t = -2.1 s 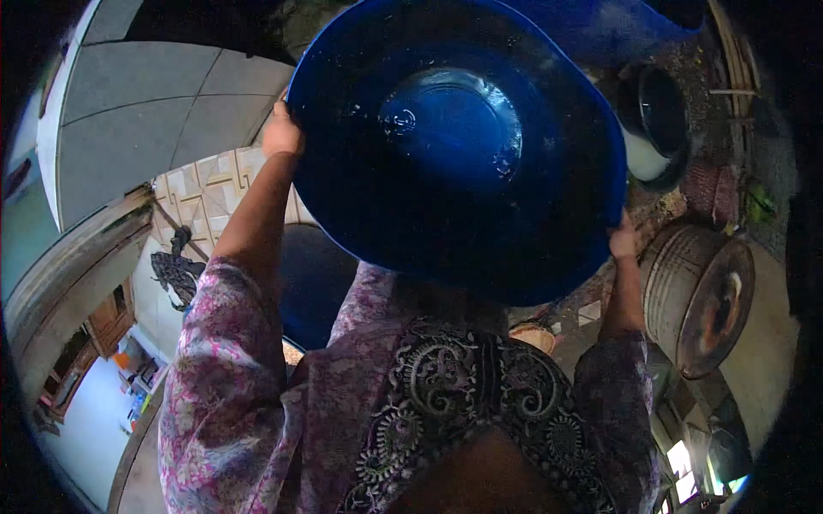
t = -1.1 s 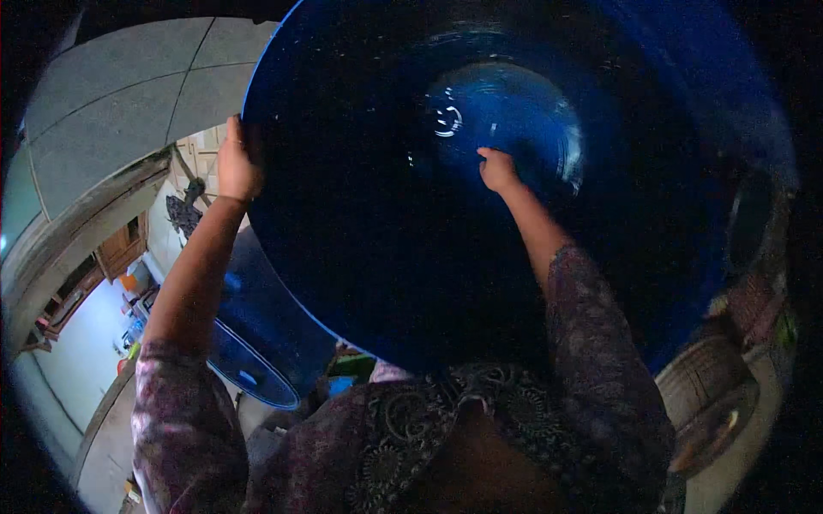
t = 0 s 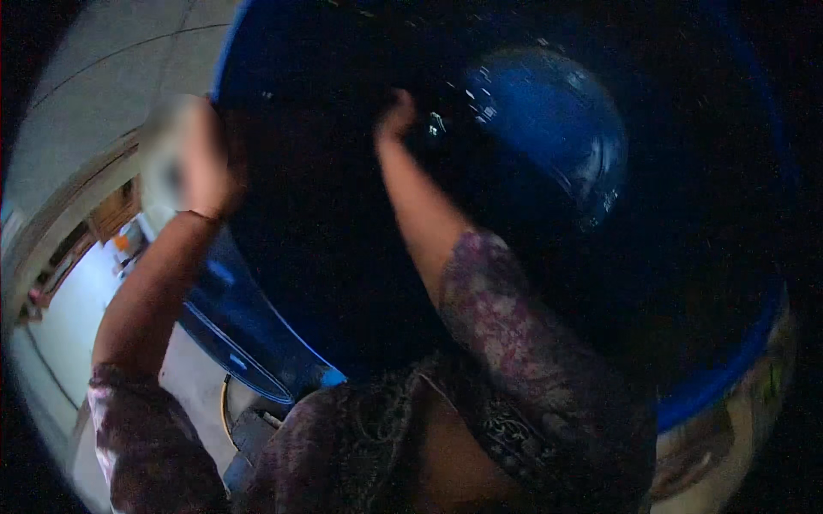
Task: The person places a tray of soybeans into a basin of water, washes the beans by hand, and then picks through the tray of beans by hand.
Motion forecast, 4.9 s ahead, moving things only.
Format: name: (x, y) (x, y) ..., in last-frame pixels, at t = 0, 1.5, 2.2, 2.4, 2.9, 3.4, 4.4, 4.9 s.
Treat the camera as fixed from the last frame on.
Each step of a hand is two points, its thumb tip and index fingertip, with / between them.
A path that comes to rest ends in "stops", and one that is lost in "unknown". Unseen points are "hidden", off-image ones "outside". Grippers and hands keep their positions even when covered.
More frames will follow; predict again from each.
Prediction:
large blue plastic tub with a warped rim: (508, 180) (520, 229) (498, 225) (473, 226) (441, 208) (454, 212) (520, 204) (520, 204)
left hand: (232, 122)/(226, 111) (187, 151)/(182, 124) (164, 176)/(163, 151) (160, 205)/(158, 177) (177, 203)/(179, 178) (176, 171)/(182, 144) (360, 393)/(359, 379) (315, 352)/(319, 338)
right hand: (396, 93)/(391, 89) (583, 244)/(584, 245) (561, 235)/(562, 235) (496, 187)/(496, 185) (455, 172)/(458, 170) (486, 208)/(488, 206) unknown

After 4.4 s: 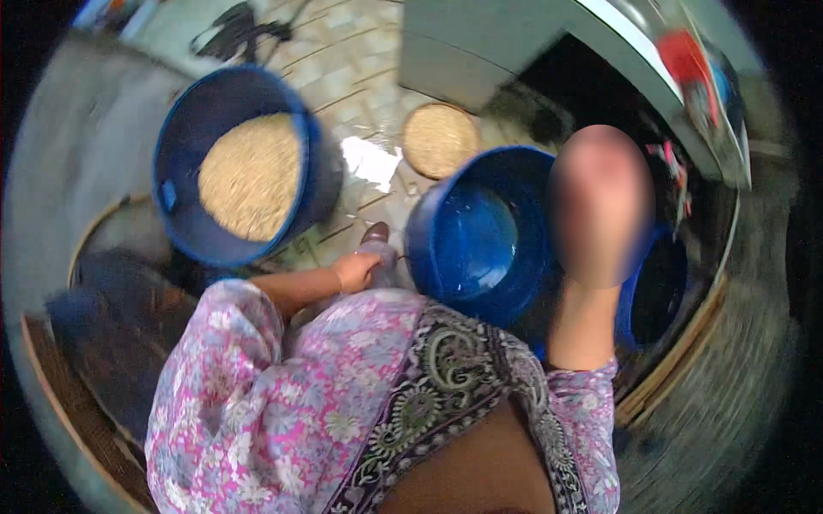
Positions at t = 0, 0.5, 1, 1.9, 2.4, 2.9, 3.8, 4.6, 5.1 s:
large blue plastic tub with a warped rim: (486, 240) (486, 240) (486, 240) (503, 247) (497, 222) (494, 199) (541, 217) (504, 178) (495, 136)
round orange tray of soybeans: (440, 140) (440, 140) (440, 140) (440, 140) (440, 140) (443, 137) (469, 124) (461, 129) (453, 129)
left hand: (374, 271)/(384, 261) (330, 230)/(334, 224) (355, 210)/(355, 205) (377, 184)/(363, 177) (400, 167)/(395, 171) (415, 163)/(414, 167) (425, 155)/(422, 154) (414, 152)/(406, 137) (408, 147)/(409, 133)
right hand: (582, 165)/(593, 156) (304, 108)/(286, 56) (533, 394)/(557, 391) (555, 188)/(563, 154) (543, 166)/(531, 157) (544, 165)/(530, 153) (575, 175)/(569, 169) (540, 226)/(549, 233) (513, 157)/(513, 156)

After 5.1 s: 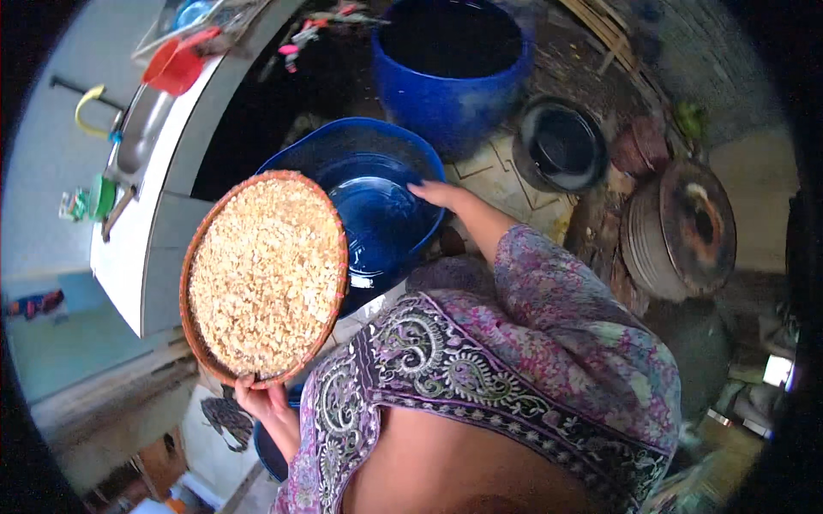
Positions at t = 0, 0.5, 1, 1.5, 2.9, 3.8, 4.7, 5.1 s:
large blue plastic tub with a warped rim: (364, 203) (182, 274) stops
round orange tray of soybeans: (264, 279) (289, 203) (412, 148) (420, 130) (427, 92) (408, 106) (412, 117) (408, 118)
small black bucket: (563, 143) (563, 143) (563, 143) (563, 143) (354, 157) (293, 190) stops
left hand: (247, 382)/(234, 354) (261, 297)/(256, 280) (357, 199)/(354, 199) (357, 152)/(361, 155) (323, 212)/(317, 204) (309, 165)/(295, 146) (355, 130)/(350, 134) (356, 126)/(350, 131)
right hand: (414, 197)/(416, 195) (369, 189)/(358, 197) (493, 172)/(488, 173) (499, 164)/(492, 162) (475, 99)/(471, 94) (460, 103)/(457, 102) stops

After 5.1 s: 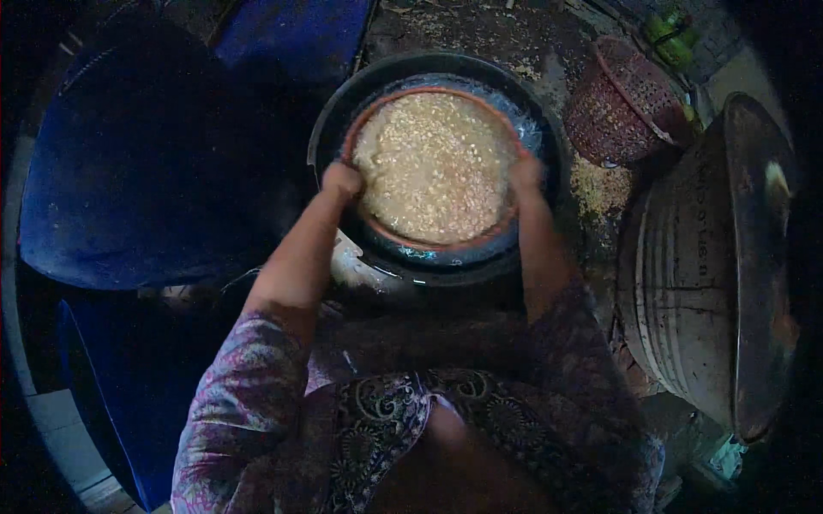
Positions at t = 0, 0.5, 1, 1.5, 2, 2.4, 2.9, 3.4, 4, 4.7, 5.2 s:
round orange tray of soybeans: (435, 168) (420, 165) (427, 159) (426, 165) (430, 166) (433, 169) (440, 170) (417, 172) (424, 176) (437, 173) (433, 178)
left hand: (356, 174)/(350, 178) (351, 181)/(355, 179) (358, 188)/(361, 185) (361, 185)/(365, 177) (365, 185)/(369, 184) (363, 186)/(364, 188) (357, 182)/(354, 187) (353, 185)/(347, 190) (352, 193)/(347, 193) (365, 208)/(368, 207) (364, 201)/(370, 201)
right hand: (515, 160)/(516, 151) (501, 152)/(506, 142) (414, 200)/(401, 165) (407, 181)/(390, 154) (420, 174)/(417, 161) (442, 133)/(439, 134) (510, 158)/(512, 160) (504, 164)/(505, 161) (510, 159)/(513, 159) (417, 208)/(409, 172) (417, 194)/(401, 171)

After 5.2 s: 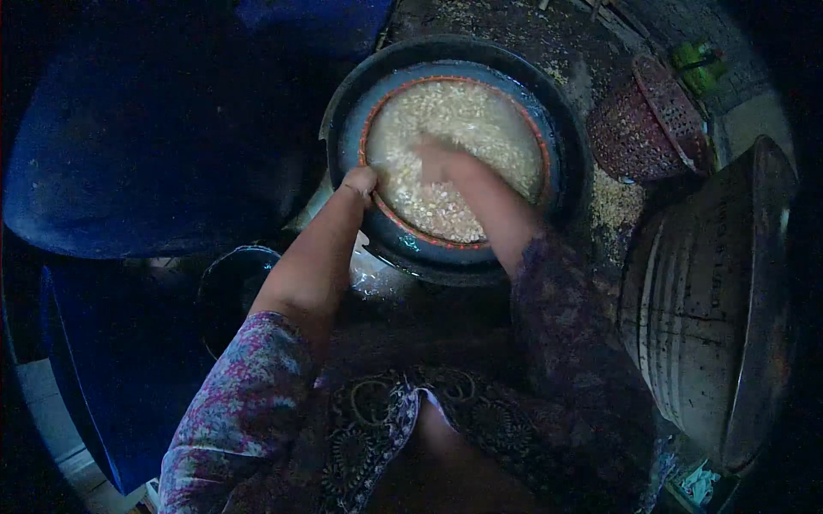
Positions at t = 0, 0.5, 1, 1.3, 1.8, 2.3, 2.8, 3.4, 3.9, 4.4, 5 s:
left hand: (374, 176)/(380, 177) (372, 194)/(374, 188) (374, 200)/(378, 189) (380, 199)/(380, 190) (374, 163)/(363, 166) (369, 166)/(357, 166) (378, 174)/(363, 173) (378, 190)/(378, 188) (391, 195)/(390, 193) (381, 207)/(382, 205) (379, 223)/(382, 212)
right hand: (436, 177)/(421, 148) (448, 154)/(437, 120) (474, 166)/(469, 150) (481, 161)/(473, 152) (535, 167)/(536, 169) (544, 166)/(544, 168) (537, 164)/(537, 165) (519, 160)/(532, 142) (488, 226)/(466, 182) (459, 221)/(439, 190) (472, 218)/(455, 183)

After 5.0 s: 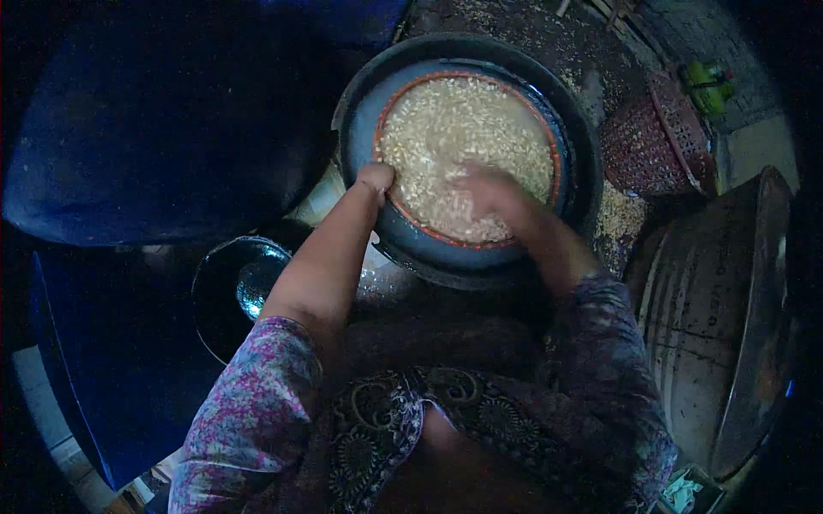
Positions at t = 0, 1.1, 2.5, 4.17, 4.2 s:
left hand: (378, 196)/(383, 186) (385, 159)/(372, 157) (395, 171)/(397, 172) (389, 183)/(387, 182) (386, 183)/(385, 182)
right hand: (473, 202)/(460, 166) (548, 161)/(547, 163) (483, 154)/(506, 130) (494, 160)/(490, 145) (479, 157)/(474, 145)

